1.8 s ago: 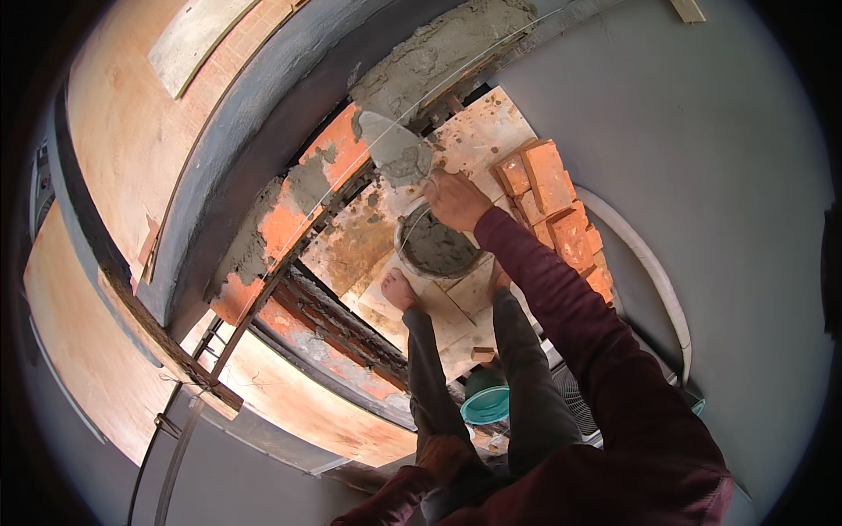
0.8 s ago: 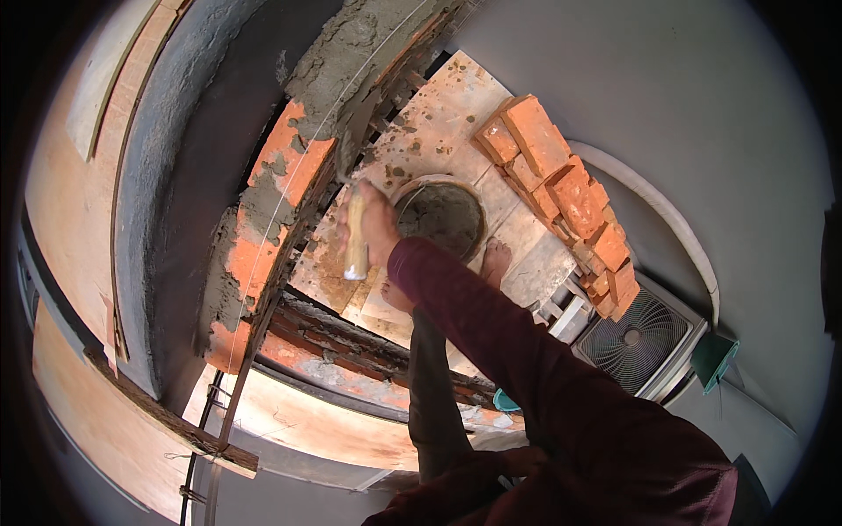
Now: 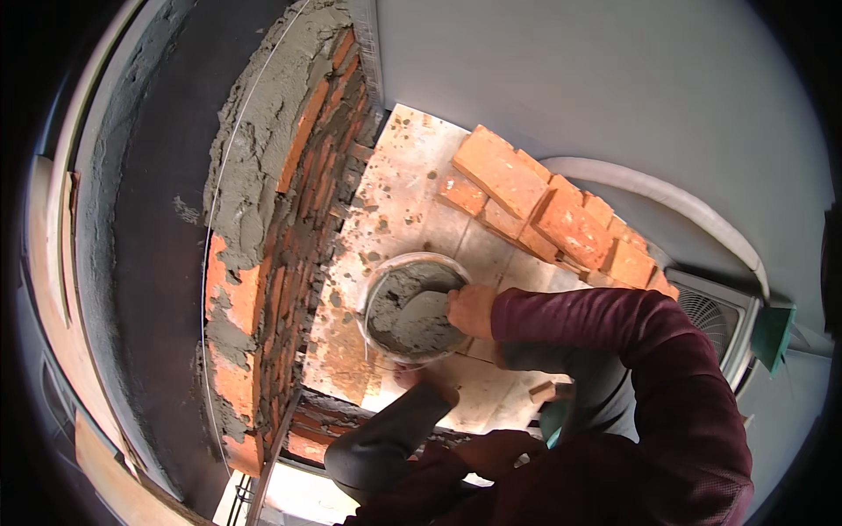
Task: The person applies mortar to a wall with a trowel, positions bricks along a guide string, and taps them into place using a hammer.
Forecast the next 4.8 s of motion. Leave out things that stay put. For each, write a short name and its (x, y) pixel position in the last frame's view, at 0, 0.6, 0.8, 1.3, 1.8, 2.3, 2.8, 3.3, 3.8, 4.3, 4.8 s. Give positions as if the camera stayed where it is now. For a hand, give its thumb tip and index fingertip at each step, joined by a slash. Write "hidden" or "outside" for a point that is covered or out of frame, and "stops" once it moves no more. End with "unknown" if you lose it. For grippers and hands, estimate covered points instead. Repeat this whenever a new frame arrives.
orange clay brick: (500, 171) (474, 159) (481, 161) (300, 136) (199, 21) (227, 43) (253, 51) (270, 52) (264, 39) (277, 41) (257, 47)
hammer with dark handle: hidden hidden hidden hidden hidden hidden hidden hidden (563, 372) (563, 372) (562, 350)
left hand: (536, 466)/(544, 456) (456, 223)/(449, 211) (484, 208)/(458, 191) (354, 216)/(291, 138) (199, 57)/(174, 14) (228, 82)/(198, 40) (246, 71)/(226, 45) (271, 76)/(246, 44) (278, 62)/(254, 28) (243, 75)/(246, 39) (220, 101)/(222, 61)
right hand: (466, 325)/(461, 311) (494, 204)/(490, 150) (495, 182)/(489, 149) (420, 235)/(378, 114) unknown

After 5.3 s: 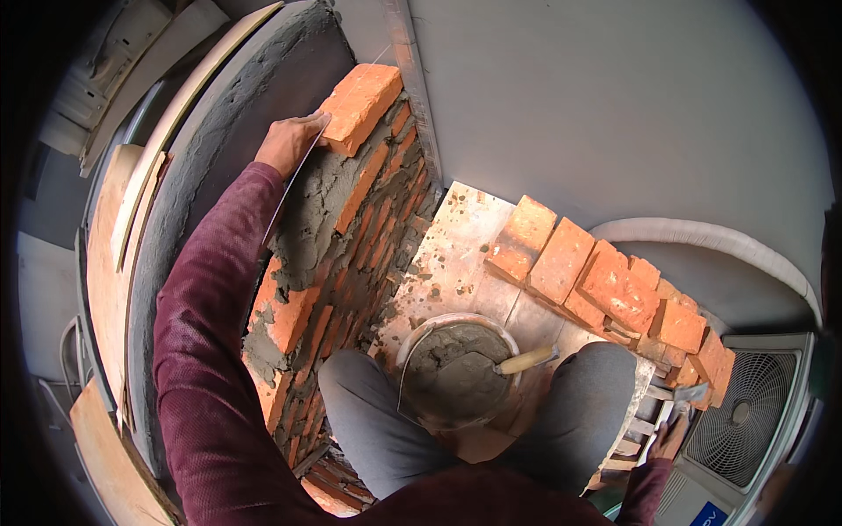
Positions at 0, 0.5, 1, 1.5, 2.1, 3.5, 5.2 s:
hammer with dark handle: (683, 409) (277, 52) (318, 82) (314, 93) (330, 98) hidden hidden
left hand: (324, 137)/(328, 111) (334, 123)/(336, 110) (341, 126)/(338, 116) (335, 130)/(334, 117) (335, 131)/(326, 136) (349, 141)/(329, 131) (340, 133)/(330, 124)
right hand: (664, 427)/(683, 414) outside (303, 34)/(318, 16) (307, 1)/outside (326, 11)/(338, 10) (314, 7)/(323, 5) (544, 48)/(551, 52)

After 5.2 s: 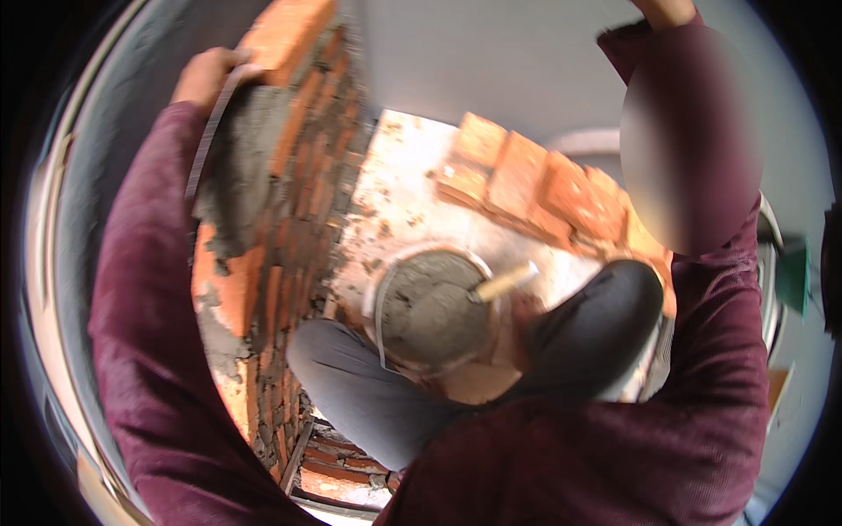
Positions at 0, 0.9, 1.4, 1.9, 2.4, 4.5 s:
steel trowel with wooden handle: (470, 297) (456, 301) (487, 199) (334, 107) (316, 131) (459, 275)
left hand: (251, 72)/(238, 66) (243, 73)/(246, 52) (241, 72)/(246, 54) (243, 78)/(249, 58) (244, 73)/(251, 54) (156, 332)/(181, 208)
right hand: outside (485, 283)/(484, 264) (518, 245)/(511, 227) (308, 139)/(328, 124) (290, 187)/(308, 157) (495, 292)/(493, 277)

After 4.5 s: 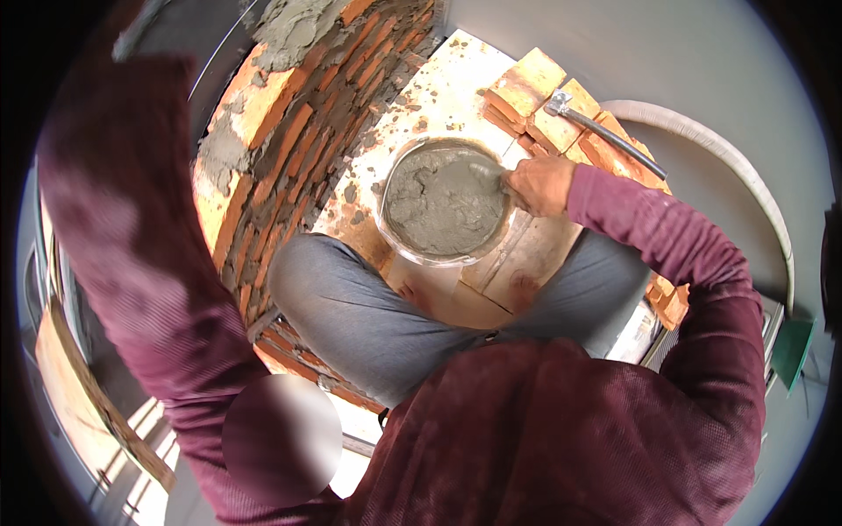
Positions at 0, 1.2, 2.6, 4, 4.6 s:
steel trowel with wooden handle: (489, 183) (367, 49) (322, 33) (501, 160) (479, 212)
left hand: outside (422, 309)/(418, 282) (465, 257)/(470, 247) (365, 135)/(375, 146) (338, 143)/(348, 132)
right hand: (523, 201)/(524, 190) (454, 47)/(416, 44) (367, 18)/(396, 5) (550, 162)/(548, 151) (506, 219)/(494, 205)

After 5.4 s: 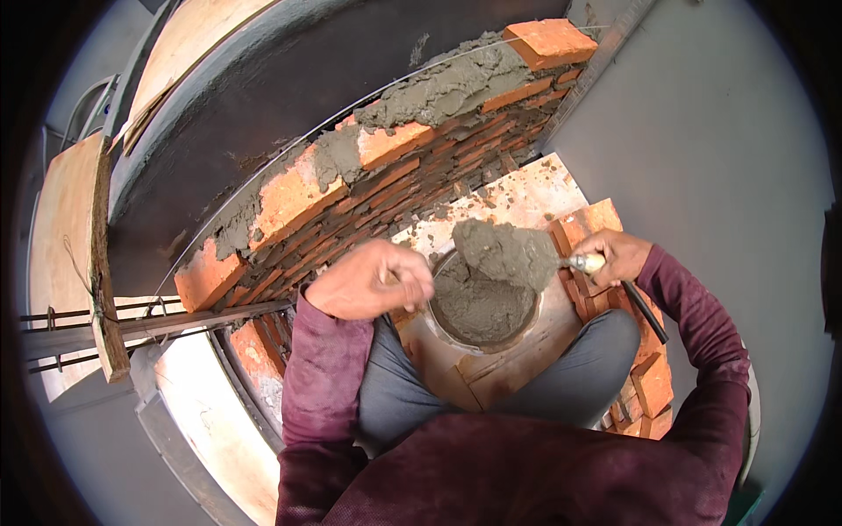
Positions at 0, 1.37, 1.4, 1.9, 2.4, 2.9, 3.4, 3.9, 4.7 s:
steel trowel with wooden handle: (539, 260) (451, 145) (454, 143) (424, 137) (446, 125) (417, 169) (400, 156) (431, 174) (528, 259)
left hand: (431, 294)/(430, 298) (472, 338)/(480, 325) (473, 337)/(480, 324) (468, 328)/(472, 318) (461, 327)/(465, 317) (454, 327)/(459, 318) (448, 331)/(452, 320) (437, 356)/(440, 349) (428, 274)/(419, 261)
right hand: (594, 278)/(573, 268) (496, 160)/(517, 145) (498, 161)/(520, 147) (469, 150)/(495, 138) (492, 143)/(519, 134) (457, 179)/(489, 173) (442, 177)/(472, 163) (466, 210)/(480, 201) (553, 282)/(560, 280)

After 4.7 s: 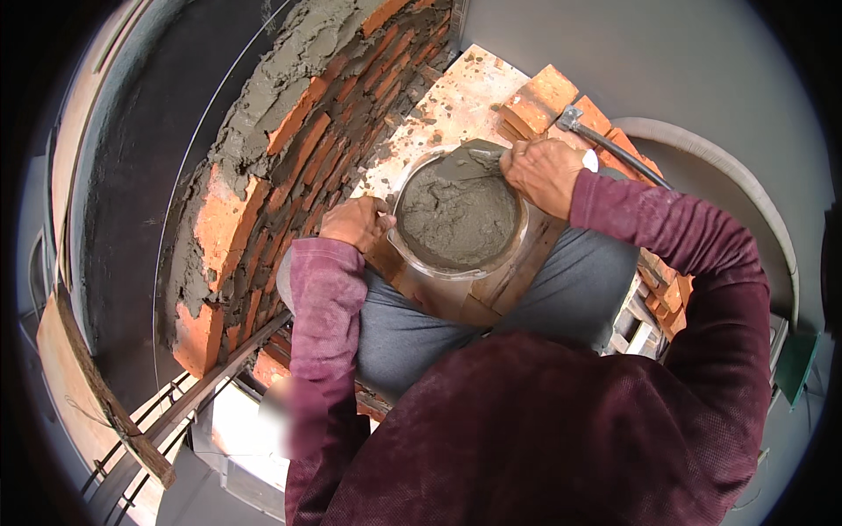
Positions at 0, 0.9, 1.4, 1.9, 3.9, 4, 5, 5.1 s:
steel trowel with wooden handle: (489, 160) (508, 233) (488, 121) outside (342, 147) (336, 160) (516, 210) (516, 210)
left hand: (394, 222)/(380, 212) (371, 173)/(366, 160) (289, 145)/(311, 139) (307, 145)/(329, 139) (423, 355)/(447, 354) (416, 361)/(442, 360) (533, 142)/(538, 90) (520, 128)/(521, 81)
right hand: (527, 174)/(533, 168) (540, 232)/(518, 219) (559, 123)/(535, 116) outside (361, 174)/(363, 175) (353, 195)/(358, 185) (637, 180)/(641, 170) (629, 176)/(633, 169)

